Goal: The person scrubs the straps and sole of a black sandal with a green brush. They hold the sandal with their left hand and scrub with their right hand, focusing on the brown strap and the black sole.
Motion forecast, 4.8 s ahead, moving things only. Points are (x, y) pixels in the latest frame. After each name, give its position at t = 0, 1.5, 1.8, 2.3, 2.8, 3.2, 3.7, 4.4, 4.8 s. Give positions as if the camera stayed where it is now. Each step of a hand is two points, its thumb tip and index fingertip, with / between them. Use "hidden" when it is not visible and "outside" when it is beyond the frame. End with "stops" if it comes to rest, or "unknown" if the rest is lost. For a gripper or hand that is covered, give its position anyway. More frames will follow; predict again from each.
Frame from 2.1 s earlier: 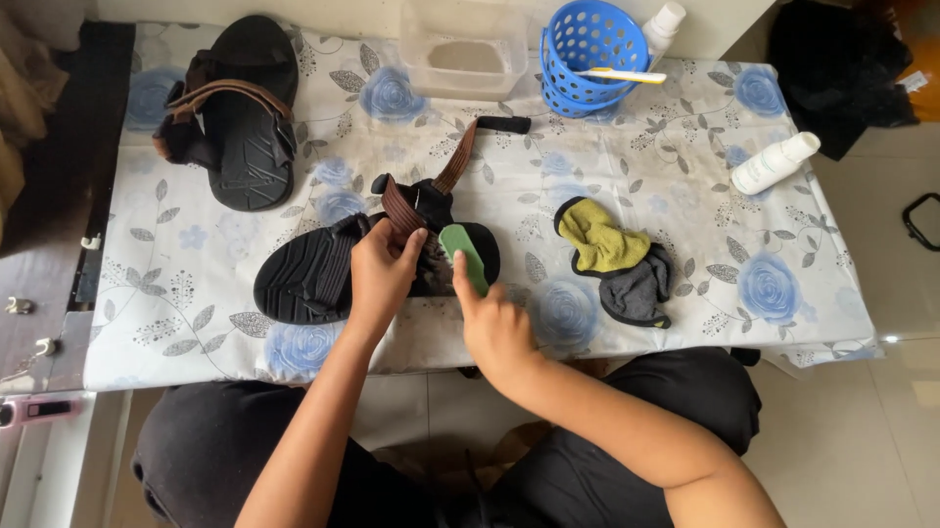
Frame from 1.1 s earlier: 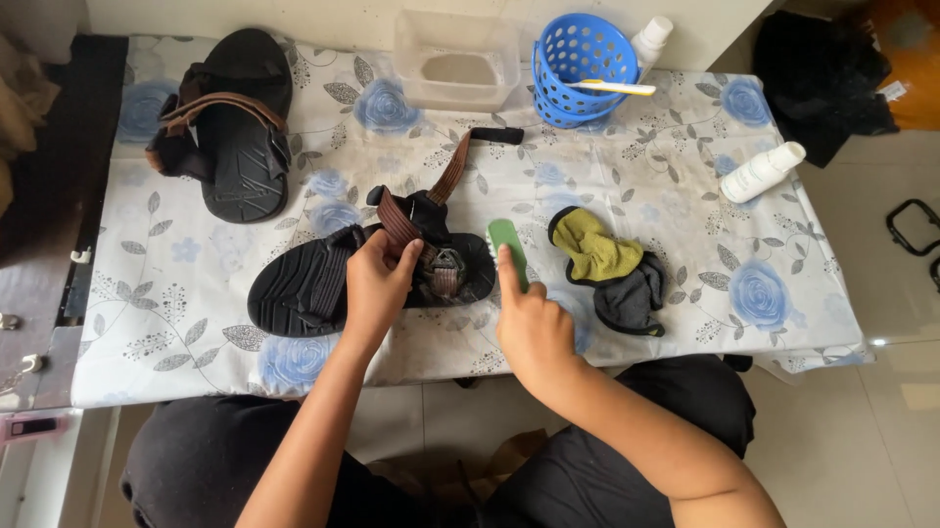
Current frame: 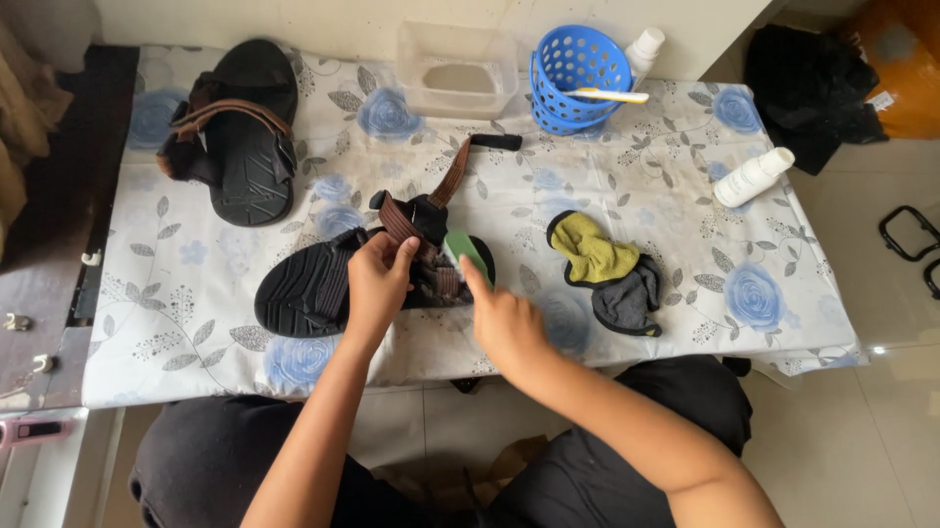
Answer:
green scrub brush: (468, 261) (454, 271) (460, 267) (454, 263) (455, 304) (467, 305) (460, 284) (449, 306) (451, 301)
right hand: (481, 303)/(459, 261) (469, 319)/(449, 271) (475, 308)/(453, 264) (475, 303)/(446, 266) (470, 346)/(446, 308) (481, 354)/(460, 309) (470, 330)/(453, 284) (465, 354)/(442, 305) (469, 347)/(442, 303)

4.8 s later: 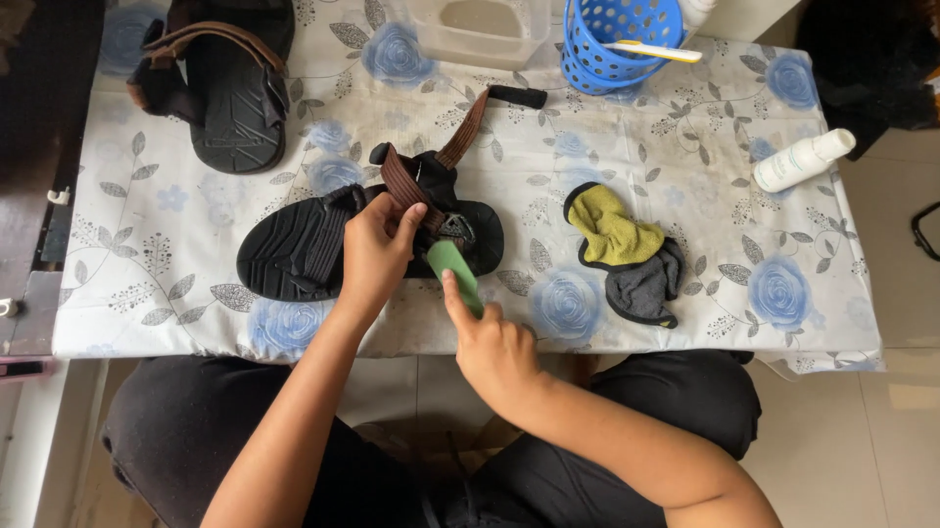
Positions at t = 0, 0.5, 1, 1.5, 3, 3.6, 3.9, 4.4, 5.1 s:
green scrub brush: (454, 276) (464, 228) (461, 271) (451, 266) (462, 241) (465, 277) (474, 257) (478, 259) (454, 276)
right hand: (470, 327)/(444, 278) (478, 272)/(458, 222) (472, 318)/(451, 274) (465, 310)/(440, 261) (473, 291)/(453, 237) (480, 337)/(459, 277) (488, 310)/(468, 253) (487, 306)/(470, 252) (474, 328)/(446, 273)

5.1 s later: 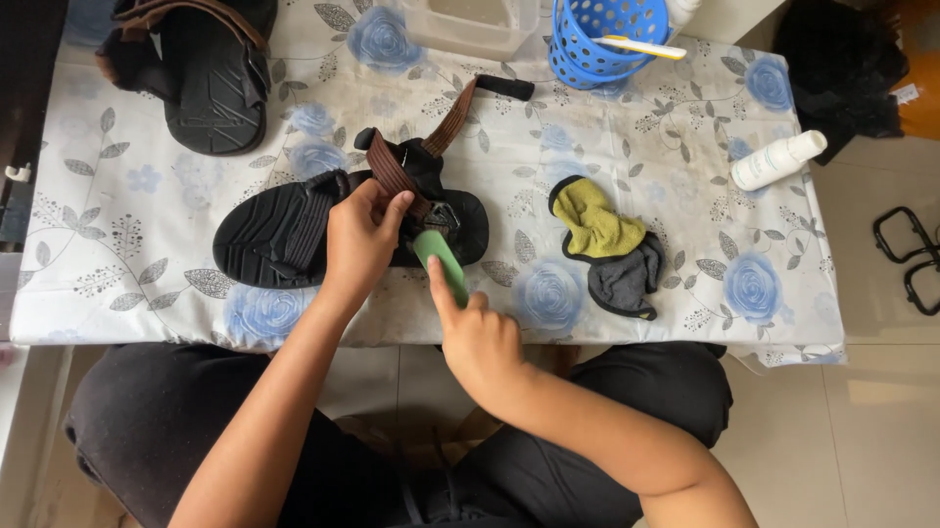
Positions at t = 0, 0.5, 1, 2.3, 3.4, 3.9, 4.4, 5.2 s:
green scrub brush: (441, 267) (429, 237) (444, 275) (492, 219) (427, 289) (430, 259) (429, 315) (504, 152)
left hand: (402, 192)/(395, 213) (401, 189)/(394, 212) (398, 186)/(395, 210) (441, 217)/(431, 207) (383, 301)/(361, 281) (409, 294)/(387, 300) (391, 295)/(376, 279) (398, 299)/(377, 287)
right hand: (459, 319)/(433, 263) (450, 277)/(417, 237) (464, 328)/(437, 278) (515, 246)/(503, 213) (457, 318)/(426, 287) (448, 293)/(430, 253) (446, 363)/(422, 316) (512, 195)/(510, 150)

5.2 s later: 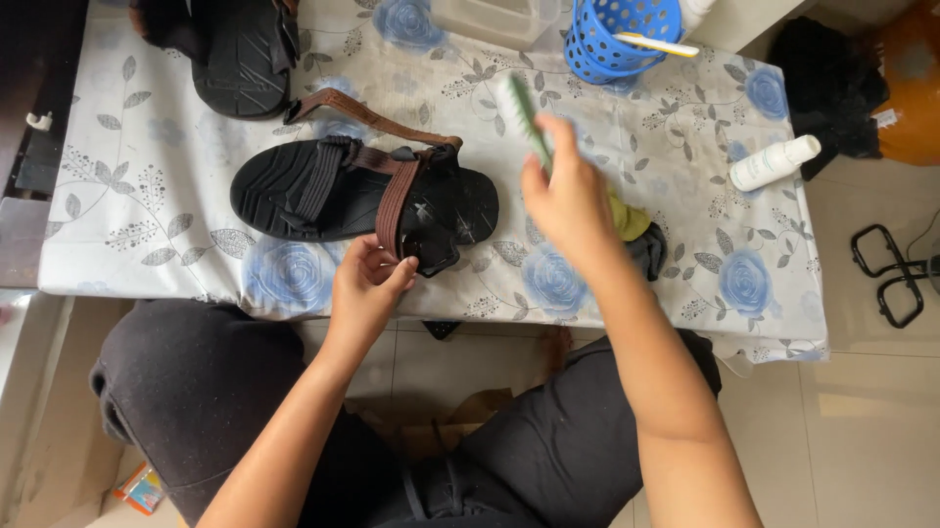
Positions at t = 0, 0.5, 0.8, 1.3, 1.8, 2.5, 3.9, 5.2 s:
green scrub brush: (524, 119) (493, 165) (475, 191) (446, 234) (437, 222) (450, 222) (444, 260) (419, 232)
left hand: (411, 260)/(391, 248) (392, 247)/(379, 223) (401, 250)/(377, 230) (406, 247)/(388, 231) (407, 251)/(385, 240) (411, 251)/(384, 243) (407, 256)/(386, 241) (400, 249)/(383, 236)

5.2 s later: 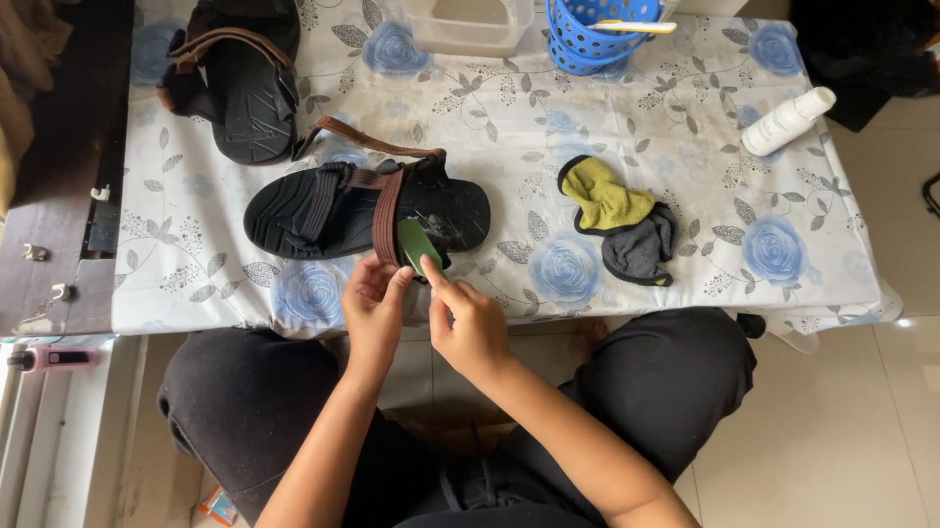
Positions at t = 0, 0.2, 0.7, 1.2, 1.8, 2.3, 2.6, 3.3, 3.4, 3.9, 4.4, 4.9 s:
green scrub brush: (420, 248) (439, 288) (456, 250) (441, 247) (456, 243) (442, 268) (448, 250) (446, 236) (426, 254) (446, 267) (460, 249) (453, 256)
right hand: (441, 298)/(422, 264) (455, 329)/(437, 292) (472, 281)/(463, 257) (459, 287)/(447, 264) (469, 280)/(463, 256) (452, 316)/(449, 286) (453, 298)/(447, 267) (458, 281)/(447, 252) (450, 295)/(433, 267) (466, 300)/(451, 275) (473, 287)/(456, 263) (473, 291)/(457, 266)

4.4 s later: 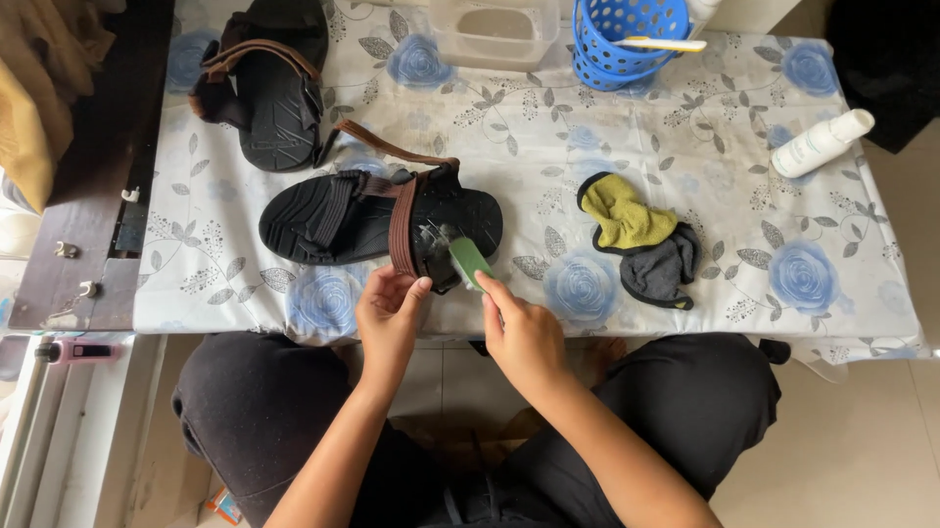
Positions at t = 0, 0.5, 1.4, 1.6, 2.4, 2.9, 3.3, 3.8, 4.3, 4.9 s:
green scrub brush: (472, 265) (465, 272) (452, 264) (465, 275) (460, 249) (441, 280) (449, 291) (447, 253) (442, 250) (455, 244)
right hand: (484, 305)/(467, 280) (483, 309)/(468, 283) (469, 310)/(451, 281) (480, 312)/(464, 283) (475, 294)/(459, 265) (460, 323)/(444, 291) (463, 328)/(446, 297) (457, 288)/(451, 265) (453, 274)/(452, 259) (461, 279)/(461, 261)

